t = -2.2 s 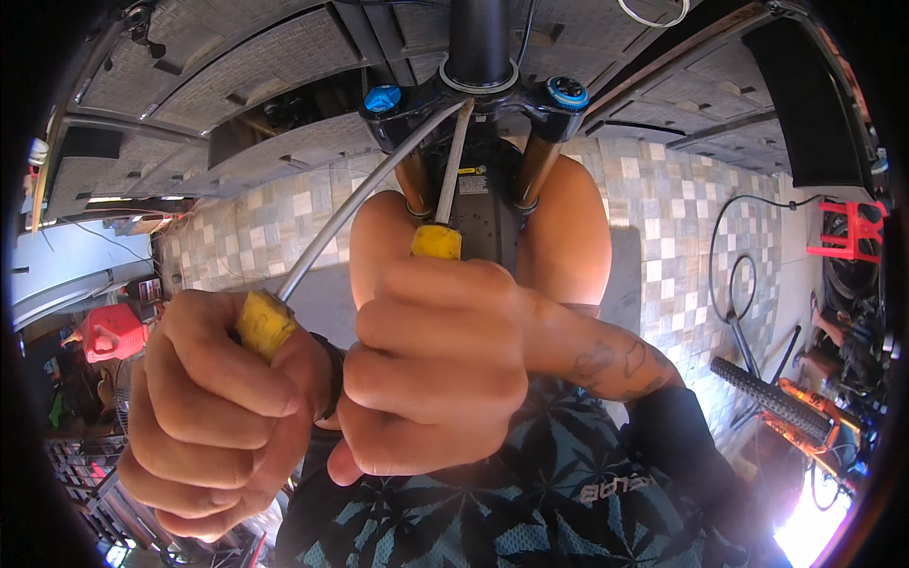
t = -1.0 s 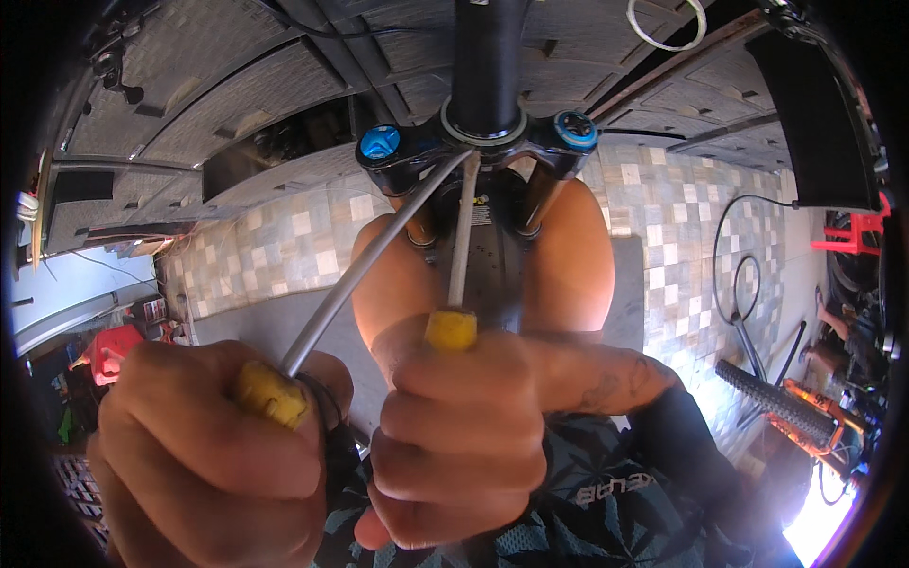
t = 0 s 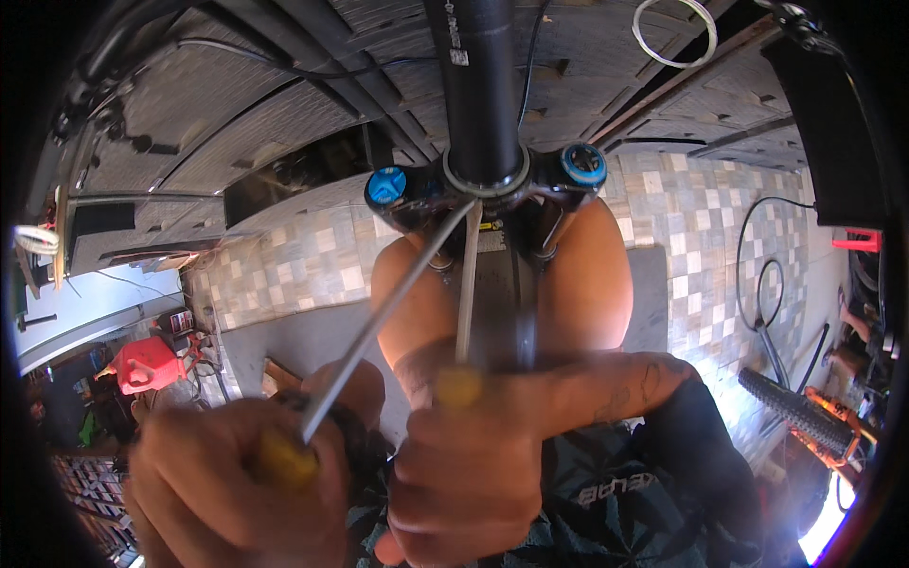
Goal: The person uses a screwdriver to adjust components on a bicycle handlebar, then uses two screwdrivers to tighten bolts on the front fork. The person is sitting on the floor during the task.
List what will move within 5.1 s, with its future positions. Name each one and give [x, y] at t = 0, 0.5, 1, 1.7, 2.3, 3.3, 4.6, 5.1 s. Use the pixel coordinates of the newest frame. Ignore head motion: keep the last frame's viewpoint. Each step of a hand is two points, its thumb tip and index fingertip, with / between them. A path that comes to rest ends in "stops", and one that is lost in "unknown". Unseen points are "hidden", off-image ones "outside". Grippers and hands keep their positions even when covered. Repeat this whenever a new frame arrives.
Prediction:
yellow and black screwdriver: [291, 452] [267, 446] [348, 206] [423, 279] hidden [637, 298] hidden [433, 209]
yellow and black screwdriver: [459, 385] [466, 352] [793, 270] [734, 142] [827, 398] [787, 476] [573, 80] [676, 47]
bicycle suspension fork with handlebar: [486, 192] [486, 192] [478, 176] [512, 329] [580, 388] [676, 392] [487, 170] [482, 158]
left hand: outside/[277, 555] outside/[232, 552] [404, 204]/[387, 165] [486, 303]/[469, 253] [549, 377]/[558, 306] [632, 339]/[642, 312] [465, 214]/[445, 206] [462, 203]/[429, 198]
right hand: [390, 523]/[435, 495] [400, 495]/[455, 449] [734, 203]/[763, 163] [590, 149]/outside [735, 387]/[864, 246] [753, 461]/[804, 402] [532, 10]/[557, 48] [624, 11]/outside

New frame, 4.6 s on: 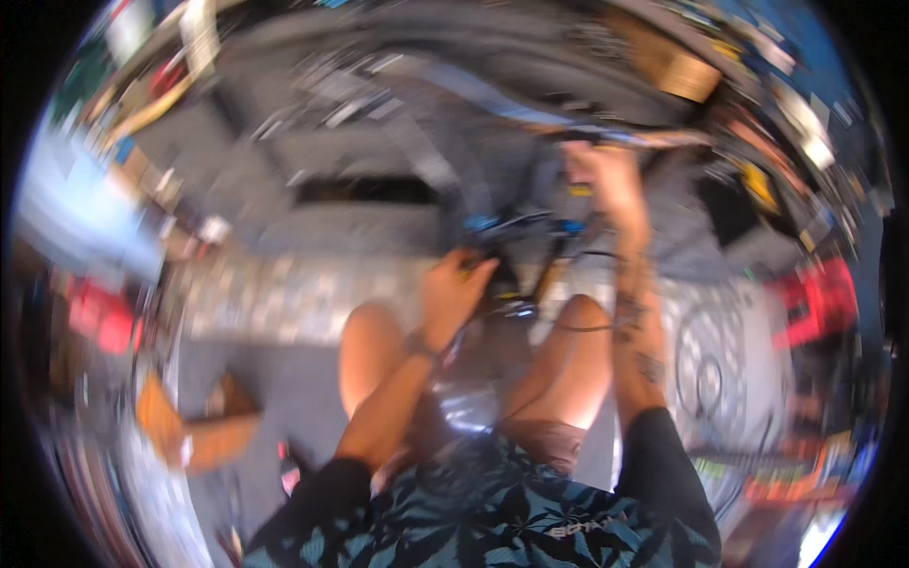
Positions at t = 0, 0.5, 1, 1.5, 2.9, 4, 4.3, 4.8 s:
yellow and black screwdriver: hidden [466, 259] [356, 311] [522, 250] [534, 229] [467, 328] [457, 317] [469, 333]
yellow and black screwdriver: [579, 187] [634, 175] [595, 319] [537, 265] [539, 242] [530, 259] stops
bicycle suspension fork with handlebar: [528, 224] [526, 218] [516, 204] stops
left hand: [491, 265]/[473, 261] [491, 256]/[464, 253] [224, 305]/[280, 331] [386, 283]/[461, 299] [497, 291]/[511, 305] [469, 421]/[484, 377] [453, 384]/[473, 361] [475, 395]/[487, 381]
right hand: [569, 147]/[575, 170] [611, 154]/[601, 144] [566, 449]/[578, 412] [482, 343]/[512, 330] [522, 324]/[519, 308] [546, 292]/[533, 315] [531, 295]/[537, 314] [521, 301]/[537, 310]

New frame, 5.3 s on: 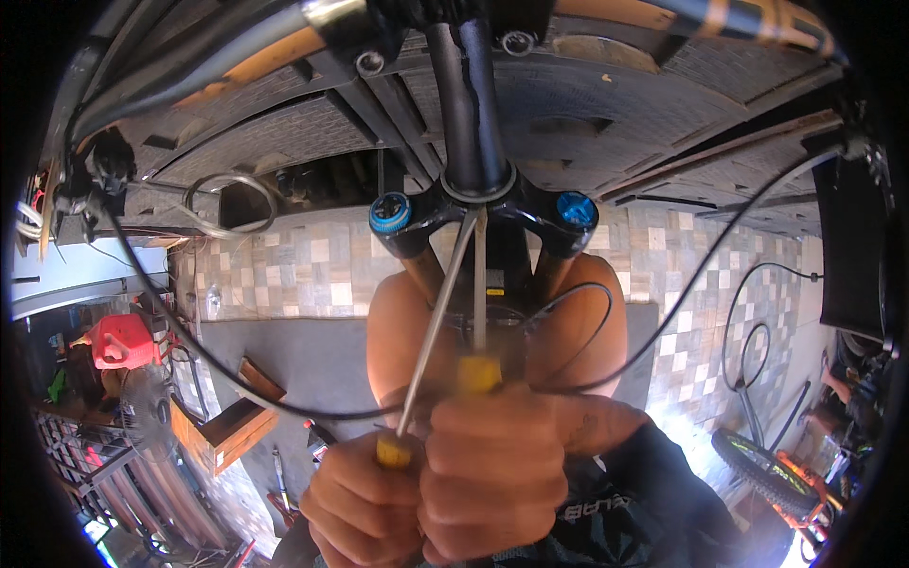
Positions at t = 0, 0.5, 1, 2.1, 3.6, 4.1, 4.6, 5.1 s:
yellow and black screwdriver: [395, 447] [406, 435] [366, 477] [640, 436] [530, 495] [624, 392] [612, 336] [615, 354]
yellow and black screwdriver: [479, 373] [488, 357] [500, 359] [629, 317] [656, 315] [608, 286] [597, 285] [591, 283]
left hand: outside/[364, 539] outside/[375, 565] outside outside/[659, 539] outside [781, 467]/[718, 437] [741, 430]/[708, 428] [684, 478]/[703, 451]
right hand: [425, 511]/[440, 493] [429, 513]/[460, 488] [461, 558]/[477, 475] [667, 477]/[623, 430] [762, 418]/[680, 377] [737, 374]/[676, 347] [730, 361]/[666, 344] [697, 385]/[660, 355]

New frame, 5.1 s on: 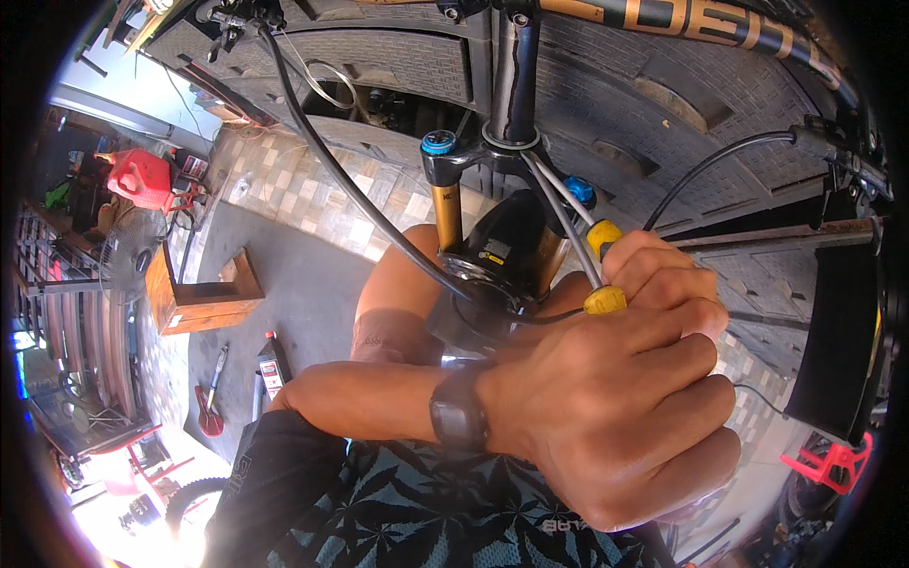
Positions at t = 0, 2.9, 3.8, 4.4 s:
yellow and black screwdriver: [605, 300] [470, 213] [442, 255] [483, 250]
yellow and black screwdriver: [604, 237] hidden hidden [847, 331]
bicycle suspension fork with handlebar: [508, 153] [574, 202] [555, 290] [587, 270]
left hand: [632, 459]/[661, 423] [509, 232]/[488, 196] [488, 264]/[468, 225] [515, 270]/[498, 222]

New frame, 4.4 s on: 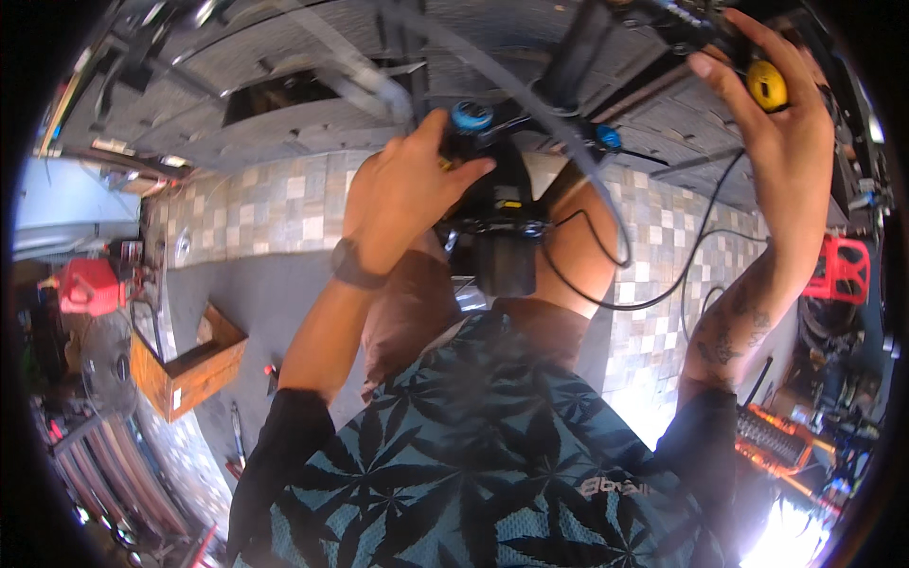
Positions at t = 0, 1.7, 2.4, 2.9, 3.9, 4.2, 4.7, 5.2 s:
yellow and black screwdriver: [445, 163] [429, 177] [461, 139] [255, 234] [267, 145] [352, 107] [360, 116] [373, 135]
yellow and black screwdriver: [767, 85] [826, 125] [802, 116] [490, 407] [400, 232] [417, 238] [428, 190] [475, 146]
bicycle suspension fork with handlebar: [547, 121] [563, 93] [561, 103] [571, 91] stops
left hand: [480, 168]/[447, 136] [504, 141]/[457, 107] [504, 144]/[464, 102] [220, 133]/[241, 153] [147, 188]/[178, 210] [193, 123]/[229, 154] [170, 146]/[229, 183] [179, 175]/[253, 200]
right hand: [708, 71]/[729, 29] [764, 76]/[779, 38] [734, 80]/[759, 41] [461, 398]/[495, 370] [307, 265]/[379, 226] [323, 263]/[383, 217] [301, 268]/[380, 219] [297, 272]/[376, 218]

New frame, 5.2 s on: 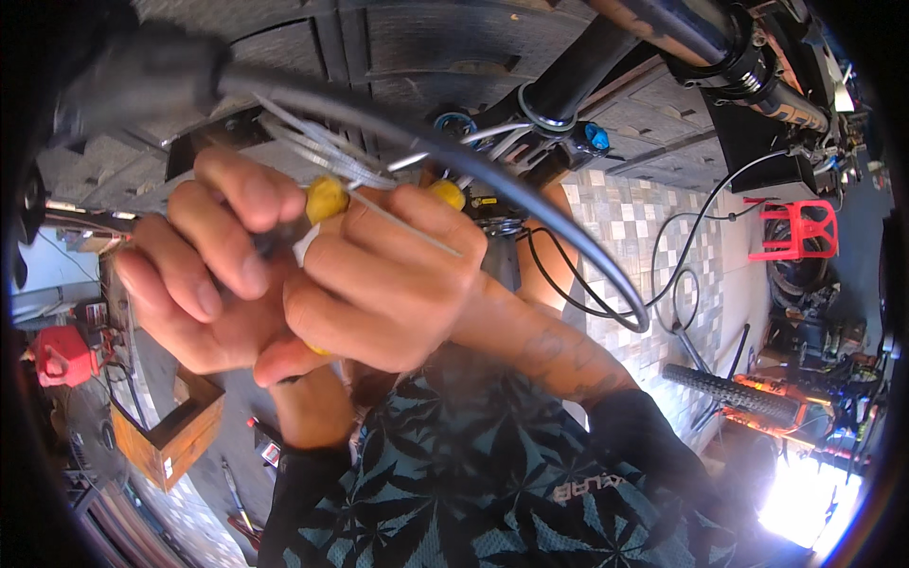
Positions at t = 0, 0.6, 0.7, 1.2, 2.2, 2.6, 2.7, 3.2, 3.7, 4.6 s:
yellow and black screwdriver: [327, 199] [330, 203] [340, 192] [326, 163] [332, 176] [334, 141] [299, 139] [273, 68] [433, 44] [453, 52]
yellow and black screwdriver: [445, 196] [436, 209] [446, 200] [422, 182] [436, 182] [437, 159] [428, 153] [401, 92] [390, 82] [405, 73]
left hand: [118, 281]/[205, 300] [276, 253]/[315, 174] [286, 241]/[332, 167] [297, 193]/[330, 138] [318, 196]/[333, 162] [326, 156]/[336, 125] [294, 157]/[301, 129] [256, 88]/[274, 64] [315, 38]/[311, 32] [322, 36]/[319, 44]
right hand: [271, 368]/[344, 292] [304, 338]/[341, 298] [301, 328]/[346, 285] [291, 284]/[343, 251] [302, 295]/[364, 262] [290, 275]/[348, 241] [288, 269]/[332, 230] [258, 142]/[275, 115] [280, 106]/[295, 90] [276, 96]/[295, 79]

